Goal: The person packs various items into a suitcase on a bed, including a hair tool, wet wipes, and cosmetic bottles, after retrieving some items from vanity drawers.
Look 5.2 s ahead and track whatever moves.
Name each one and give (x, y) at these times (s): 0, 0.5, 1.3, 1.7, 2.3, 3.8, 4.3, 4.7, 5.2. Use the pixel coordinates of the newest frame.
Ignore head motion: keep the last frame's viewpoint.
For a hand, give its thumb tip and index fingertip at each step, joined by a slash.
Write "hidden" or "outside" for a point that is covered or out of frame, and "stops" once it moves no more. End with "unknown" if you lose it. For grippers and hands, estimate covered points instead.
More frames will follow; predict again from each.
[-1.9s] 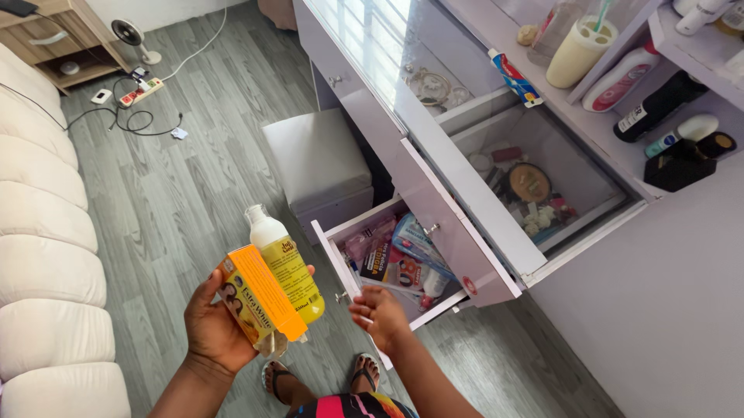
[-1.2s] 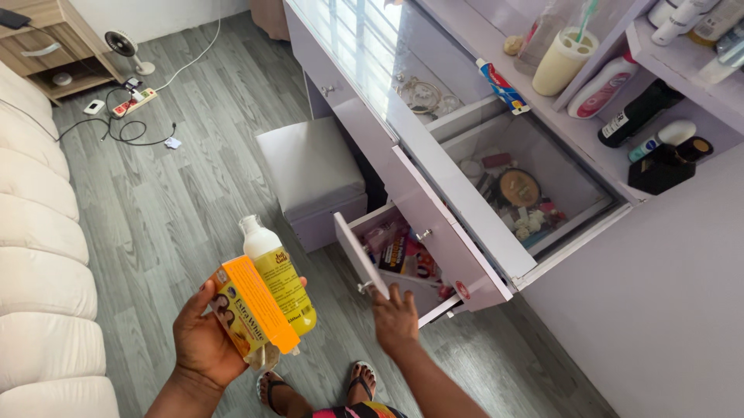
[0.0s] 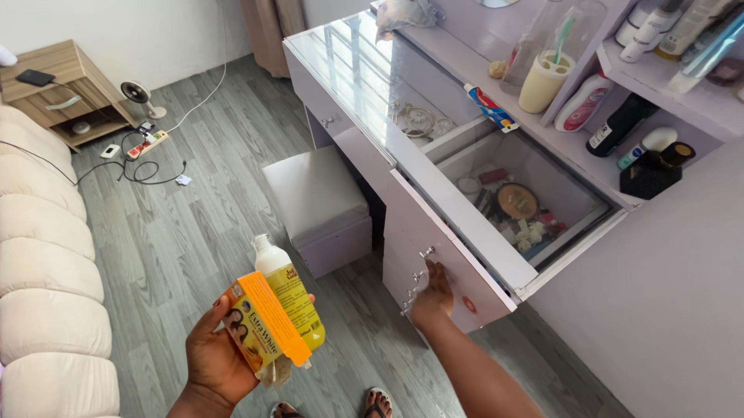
orange and yellow soap box: (265, 326) (284, 321) (269, 347) (236, 374) (252, 359) (274, 346) (280, 309) (221, 345) outside
yellow oil bottle with white top: (291, 293) (299, 285) (285, 310) (259, 335) (272, 321) (293, 312) (291, 275) (237, 301) outside
left hand: (220, 295)/(264, 277) (240, 293)/(265, 277) (220, 319)/(248, 299) (187, 348)/(219, 326) (205, 327)/(230, 314) (232, 314)/(257, 298) (236, 282)/(267, 264) (165, 323)/(189, 310) outside
right hand: (421, 308)/(430, 290) (385, 303)/(403, 279) (423, 290)/(419, 253) (439, 280)/(426, 243) (472, 312)/(496, 294) (472, 304)/(533, 304) (350, 245)/(356, 237) (243, 302)/(246, 281) outside

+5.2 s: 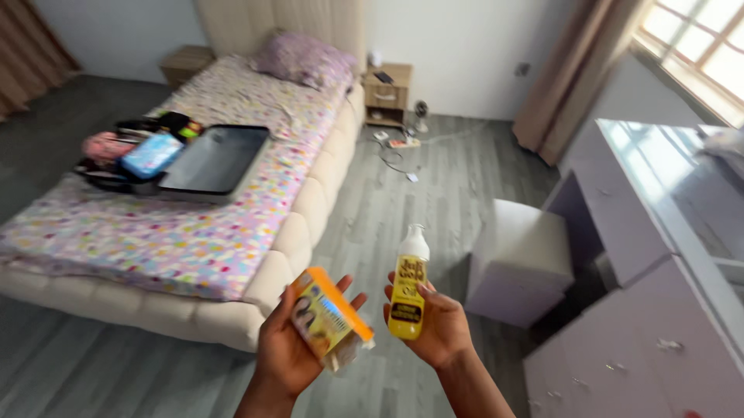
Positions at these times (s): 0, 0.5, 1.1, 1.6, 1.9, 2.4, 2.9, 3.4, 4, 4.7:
orange and yellow soap box: (329, 317) outside outside outside outside outside outside outside outside (18, 41)
yellow oil bottle with white top: (409, 284) outside outside outside outside outside outside outside outside outside
left hand: (286, 282)/(325, 265) outside outside outside outside outside outside outside outside (18, 33)/(37, 33)
right hand: (422, 287)/(405, 270) outside/(149, 410) outside outside outside outside outside outside outside outside

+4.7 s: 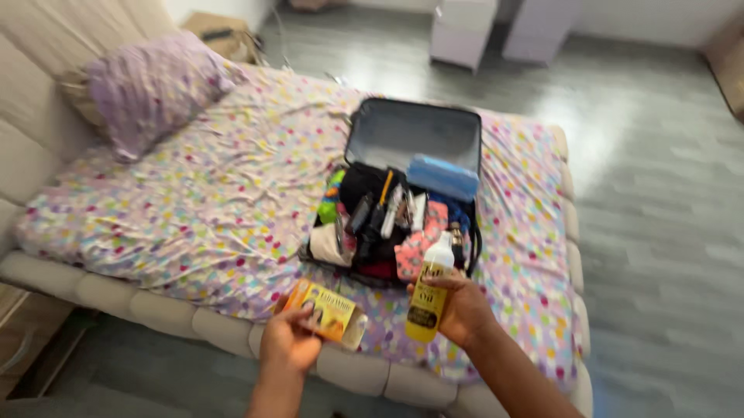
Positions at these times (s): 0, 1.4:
orange and yellow soap box: (325, 312) (424, 199)
yellow oil bottle with white top: (430, 289) (453, 188)
left hand: (307, 310)/(288, 290) (420, 194)/(406, 181)
right hand: (428, 280)/(426, 265) (442, 194)/(466, 183)

